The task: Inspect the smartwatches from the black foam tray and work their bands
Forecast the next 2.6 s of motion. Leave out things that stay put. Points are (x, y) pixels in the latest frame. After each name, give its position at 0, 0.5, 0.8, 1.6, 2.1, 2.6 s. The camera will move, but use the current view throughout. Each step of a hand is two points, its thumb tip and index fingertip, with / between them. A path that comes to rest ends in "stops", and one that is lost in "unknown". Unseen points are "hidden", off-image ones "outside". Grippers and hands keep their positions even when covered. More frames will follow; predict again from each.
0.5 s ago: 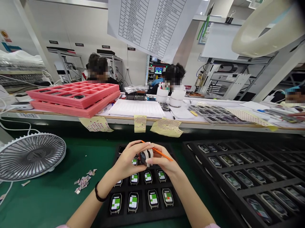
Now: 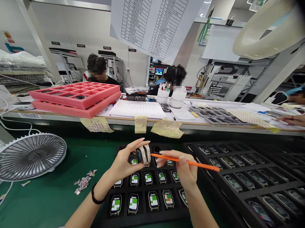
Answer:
orange plastic stick tool: (185, 161) (186, 166) (185, 169) (181, 166) (161, 155) (162, 150)
left hand: (142, 161)/(144, 139) (142, 162)/(145, 139) (143, 163)/(147, 140) (143, 162)/(148, 139) (144, 157)/(145, 136) (148, 159)/(141, 133)
right hand: (181, 156)/(162, 152) (175, 159)/(161, 162) (172, 160)/(159, 161) (168, 159)/(156, 162) (145, 156)/(155, 153) (150, 150)/(156, 149)

